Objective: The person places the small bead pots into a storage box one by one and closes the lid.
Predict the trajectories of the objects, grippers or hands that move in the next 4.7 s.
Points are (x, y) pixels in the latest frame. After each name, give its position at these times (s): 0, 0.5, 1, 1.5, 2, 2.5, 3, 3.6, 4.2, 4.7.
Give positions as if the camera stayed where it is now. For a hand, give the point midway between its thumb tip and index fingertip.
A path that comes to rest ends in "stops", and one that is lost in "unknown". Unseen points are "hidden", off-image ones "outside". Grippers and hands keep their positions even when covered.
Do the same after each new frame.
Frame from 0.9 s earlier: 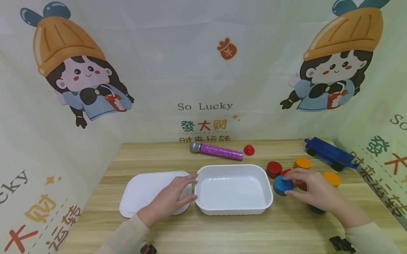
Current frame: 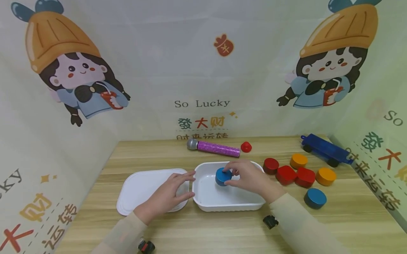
blue round bead pot: (223, 176) (208, 177) stops
blue round bead pot: (315, 198) (315, 198) (315, 198) (315, 198) (315, 198) (315, 198) (315, 198) (315, 198) (293, 186) (255, 181)
right hand: (217, 174) (202, 175) (201, 176) (211, 177) (233, 174) (266, 178) (293, 186) (300, 194) (279, 184) (244, 180)

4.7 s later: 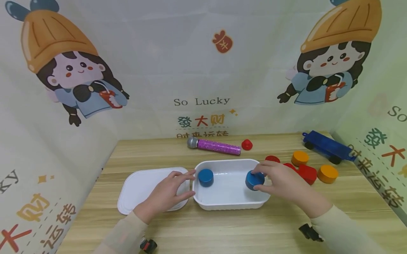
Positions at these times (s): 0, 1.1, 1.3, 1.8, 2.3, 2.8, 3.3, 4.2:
blue round bead pot: (255, 180) (208, 194) stops
red square bead pot: (289, 167) (289, 167) (289, 167) (289, 167) (289, 167) (289, 167) (288, 173) (273, 165)
right hand: (245, 178) (202, 191) (200, 192) (208, 189) (241, 174) (273, 169) (274, 169) (261, 166)

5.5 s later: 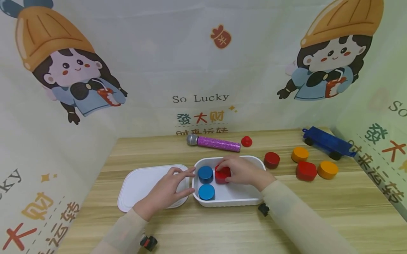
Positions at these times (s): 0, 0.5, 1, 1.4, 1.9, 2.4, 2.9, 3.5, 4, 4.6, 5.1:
red square bead pot: (306, 171) (306, 171) (306, 171) (306, 171) (306, 171) (304, 171) (286, 166) (253, 175) (236, 184) (225, 190) (225, 190)
right hand: (215, 172) (223, 172) (258, 162) (284, 165) (293, 167) (290, 169) (274, 165) (244, 174) (228, 183) (218, 187) (222, 184)

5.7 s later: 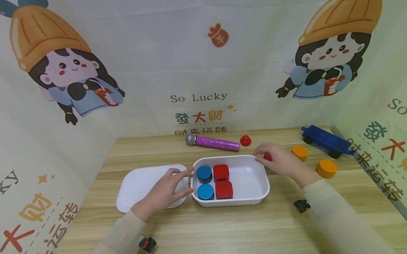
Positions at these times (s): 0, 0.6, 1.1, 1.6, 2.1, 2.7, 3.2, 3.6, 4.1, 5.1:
red round bead pot: (268, 157) (271, 159) (270, 159) (267, 152) (247, 165) (238, 172) stops
right hand: (246, 156) (259, 158) (260, 158) (256, 151) (238, 164) (230, 171) (229, 172) (242, 162) (280, 151) (285, 153)

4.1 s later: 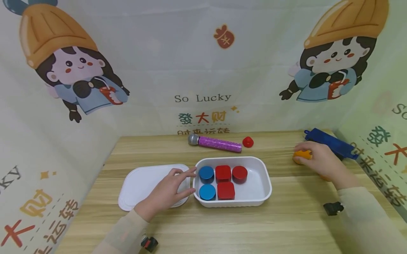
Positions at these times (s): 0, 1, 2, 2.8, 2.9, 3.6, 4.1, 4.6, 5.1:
orange round bead pot: (301, 155) (301, 157) (279, 158) (251, 178) (250, 182) (244, 190) stops
right hand: (282, 153) (288, 156) (269, 158) (244, 177) (243, 180) (237, 187) (241, 184) (272, 167) (299, 162)

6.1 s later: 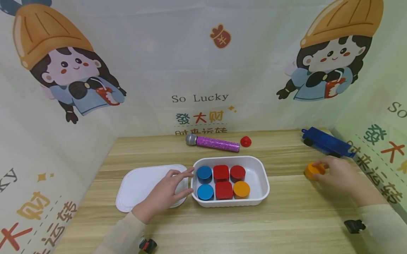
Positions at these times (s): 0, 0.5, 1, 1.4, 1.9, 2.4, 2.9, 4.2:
orange round bead pot: (315, 171) (286, 167) (260, 169) (255, 174) (254, 179) stops
right hand: (299, 168) (275, 165) (252, 169) (246, 175) (243, 179) (245, 178) (254, 171) (254, 173)

